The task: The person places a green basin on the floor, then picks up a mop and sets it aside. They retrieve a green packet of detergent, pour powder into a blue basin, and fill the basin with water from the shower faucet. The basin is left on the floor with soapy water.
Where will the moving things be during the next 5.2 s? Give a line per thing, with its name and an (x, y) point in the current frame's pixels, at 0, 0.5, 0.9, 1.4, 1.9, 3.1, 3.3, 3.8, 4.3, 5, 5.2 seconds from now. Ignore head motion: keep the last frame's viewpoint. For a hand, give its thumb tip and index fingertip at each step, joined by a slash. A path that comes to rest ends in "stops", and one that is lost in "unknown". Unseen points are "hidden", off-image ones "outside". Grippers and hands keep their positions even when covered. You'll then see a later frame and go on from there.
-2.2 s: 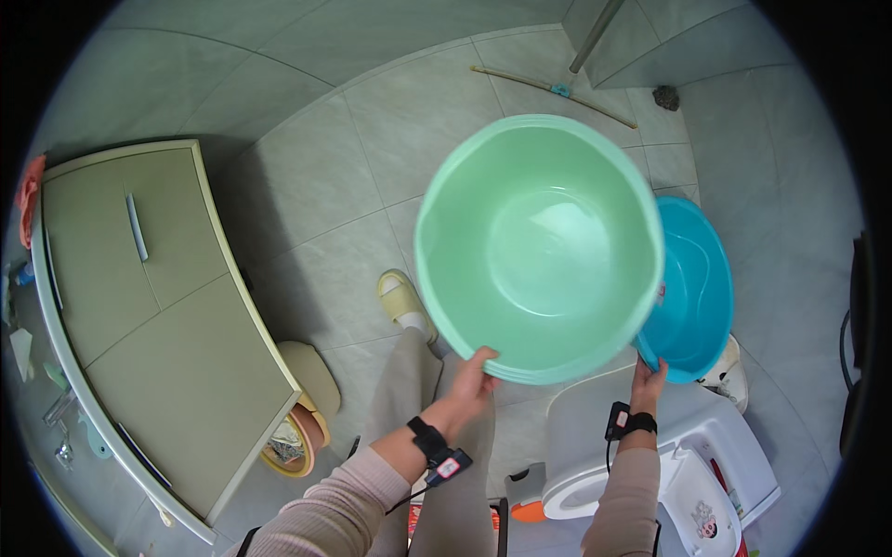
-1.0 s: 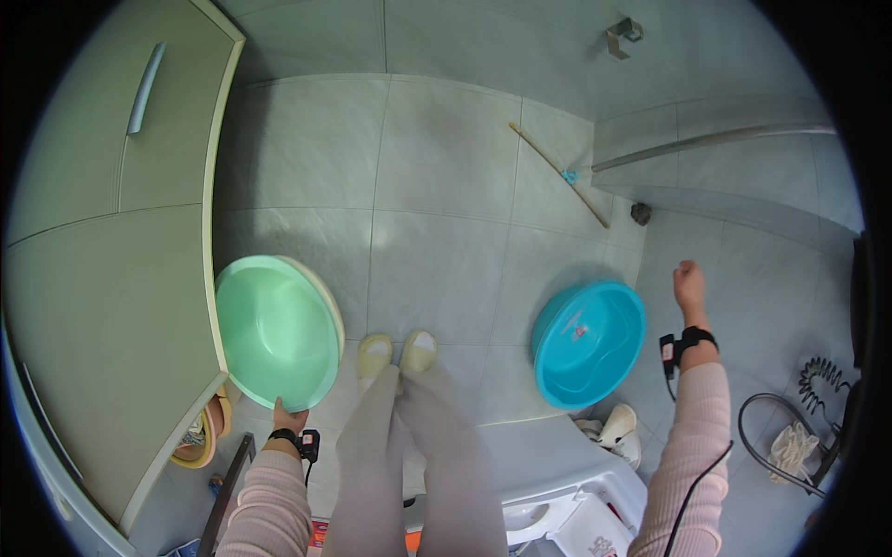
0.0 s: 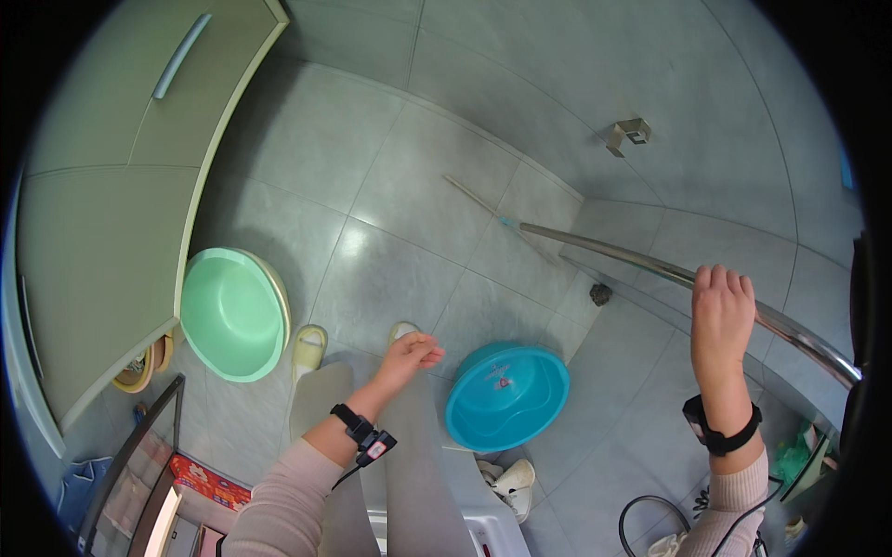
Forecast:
metal-handled squeegee mop: (652, 265) (538, 286) (406, 271) (329, 273) (302, 255) (286, 332) (292, 322) (302, 339) (270, 319) (280, 336) (324, 331)
left hand: (430, 341)/(436, 343) (405, 338)/(414, 338) (431, 295)/(424, 285) (316, 231)/(329, 241) (286, 204)/(298, 215) (274, 300)/(287, 311) (282, 292)/(295, 304) (312, 327)/(311, 338) (270, 287)/(268, 297) (279, 304)/(279, 318) (335, 325)/(335, 340)
right hand: (709, 291)/(709, 288) (714, 409)/(730, 392) (497, 428)/(504, 406) (420, 406)/(419, 376) (398, 370)/(395, 339) (412, 463)/(403, 433) (407, 463)/(401, 433) (415, 490)/(408, 468) (371, 440)/(371, 419) (394, 469)/(393, 445) (426, 498)/(429, 473)

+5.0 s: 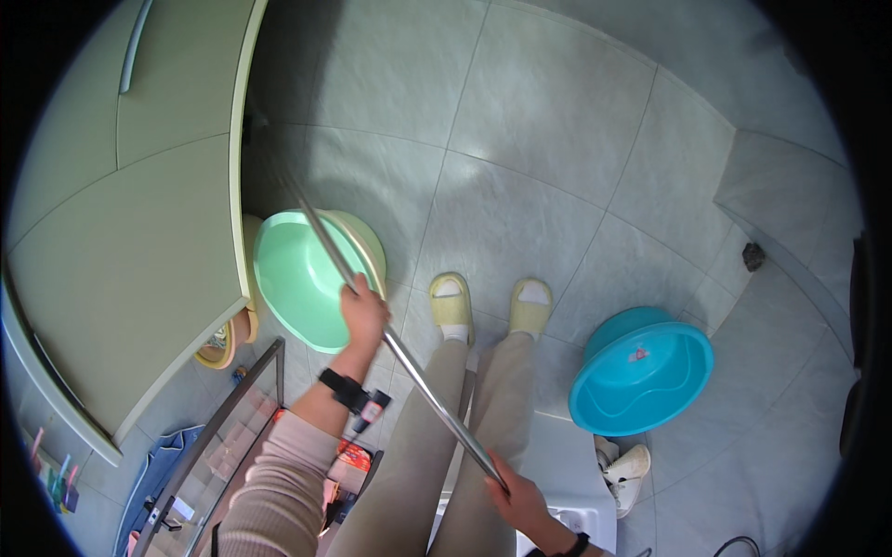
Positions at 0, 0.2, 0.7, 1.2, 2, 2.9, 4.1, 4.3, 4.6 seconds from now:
metal-handled squeegee mop: (368, 306) (419, 300) (363, 284) (340, 298) (335, 280) (371, 317) hidden hidden hidden
left hand: (360, 271)/(362, 288) (431, 297)/(432, 315) (351, 241)/(357, 259) (323, 250)/(333, 268) (319, 236)/(333, 254) (363, 269)/(379, 291) unknown
right hand: (491, 483)/(495, 452) (520, 520)/(532, 487) (466, 469)/(475, 436) (444, 476)/(449, 441) (437, 477)/(441, 437) (486, 509)/(492, 474) unknown

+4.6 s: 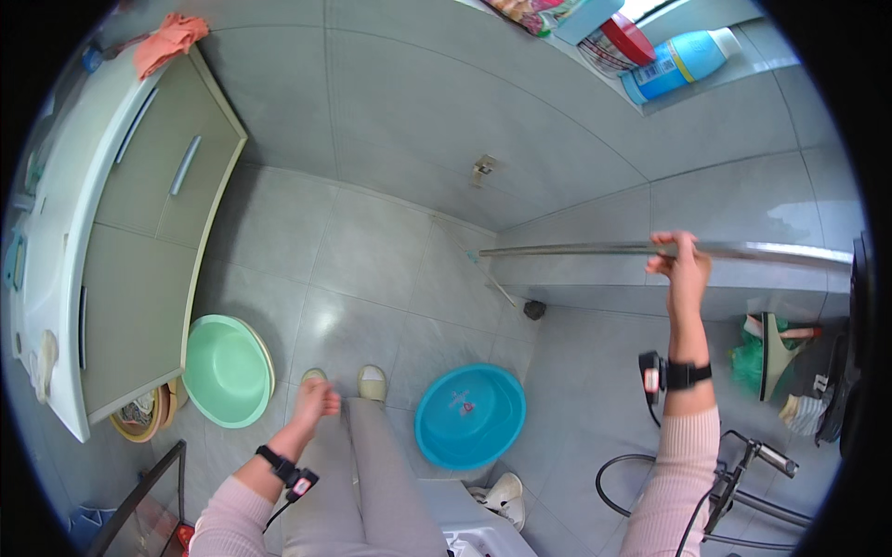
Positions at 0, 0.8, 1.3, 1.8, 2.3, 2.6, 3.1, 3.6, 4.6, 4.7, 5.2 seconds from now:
light green plastic basin stack: (229, 370) (229, 370) (229, 370) (229, 370) (229, 370) (229, 370) (218, 317) (215, 293) stops
metal-handled squeegee mop: (634, 249) (605, 215) (609, 196) stops
left hand: (327, 384)/(330, 388) (300, 417)/(305, 421) (293, 429)/(298, 433) (229, 442)/(237, 448) (226, 432)/(233, 448) (237, 421)/(246, 434) (227, 362)/(230, 362) (271, 403)/(268, 410) (177, 380)/(171, 377) (181, 396)/(173, 393) (171, 371)/(165, 374)
right hand: (680, 230)/(663, 236) (618, 212)/(643, 201) (470, 385)/(469, 377) (435, 472)/(433, 477) (323, 495)/(328, 497) (306, 510)/(313, 510) (304, 507)/(310, 508) (303, 503)/(308, 504) (390, 530)/(391, 530) (389, 540)/(390, 540) (392, 547)/(395, 549)

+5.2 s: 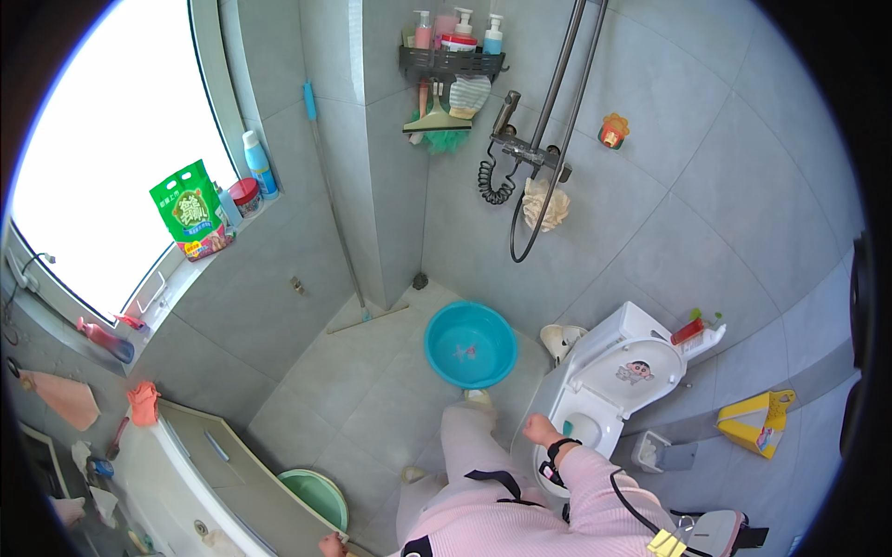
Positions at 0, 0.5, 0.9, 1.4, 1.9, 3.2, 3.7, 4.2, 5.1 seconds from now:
green detergent packet: (192, 210) (192, 210) (192, 210) (192, 210) (195, 207) (409, 287) (416, 287) (428, 271) (437, 268)
left hand: (331, 530)/(331, 535) (320, 523)/(319, 526) (342, 539)/(343, 543) (307, 406)/(308, 415) (174, 191)/(168, 176) (352, 291)/(336, 254) (397, 313)/(381, 273) (396, 291)/(405, 277) (413, 299)/(427, 295)
right hand: (523, 430)/(529, 429) (525, 436)/(531, 434) (474, 386)/(481, 385) (486, 370)/(488, 379) (530, 434)/(531, 434) (407, 257)/(411, 257) (431, 254)/(422, 241) (434, 214)/(436, 211) (418, 214)/(425, 215)

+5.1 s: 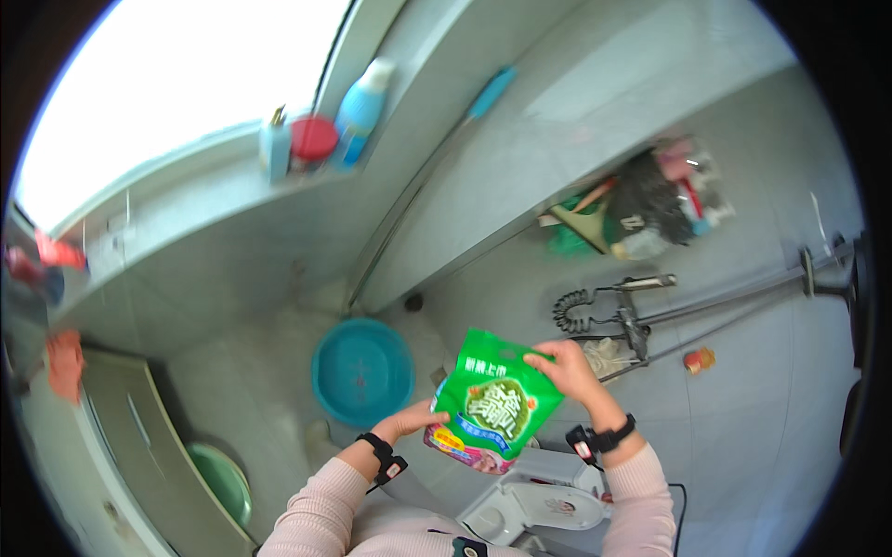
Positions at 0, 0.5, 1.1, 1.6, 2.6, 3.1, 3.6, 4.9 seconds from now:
green detergent packet: (491, 402) (417, 423) stops
left hand: (447, 417)/(455, 406) (391, 431)/(403, 438) (391, 425)/(403, 431) (398, 420)/(406, 424) (395, 416)/(404, 421) (395, 421)/(405, 428) (405, 420)/(405, 420) (400, 417)/(401, 422)
right hand: (525, 365)/(527, 364) (418, 378)/(421, 376) (413, 378)/(414, 377) (414, 382)/(413, 380) (410, 392)/(411, 391) stops

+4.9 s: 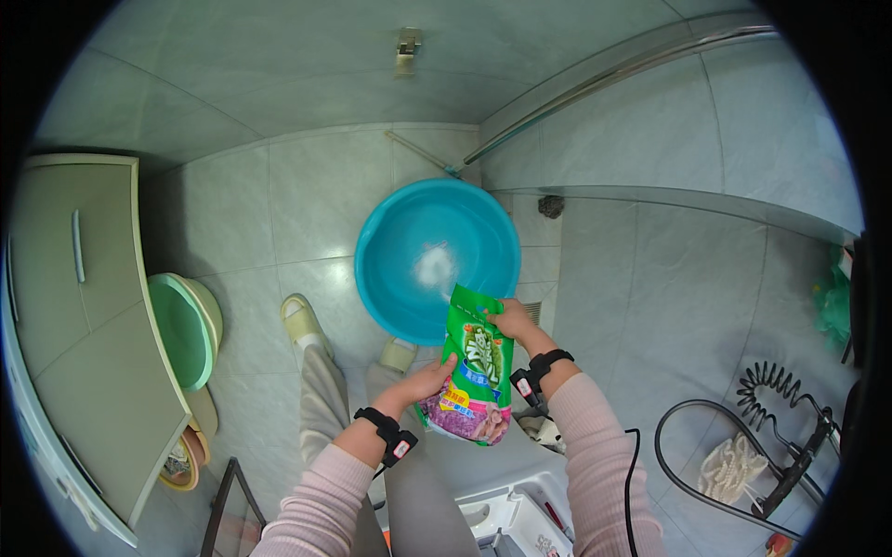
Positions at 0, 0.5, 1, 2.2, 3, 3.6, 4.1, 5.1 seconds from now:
green detergent packet: (471, 365) (477, 365) (477, 363) (480, 365) (478, 365) (478, 363) (475, 364) (462, 333)
left hand: (456, 355)/(455, 353) (449, 359)/(450, 347) (447, 351)/(447, 345) (464, 350)/(468, 347) (464, 346)/(471, 348) (462, 345)/(470, 349) (460, 348)/(468, 349) (423, 338)/(414, 314)
right hand: (489, 317)/(489, 311) (499, 315)/(497, 310) (498, 313)/(496, 308) (495, 316)/(496, 312) (491, 320)/(492, 317) (495, 312)/(498, 312) (498, 314)/(501, 313) (490, 354)/(490, 347)

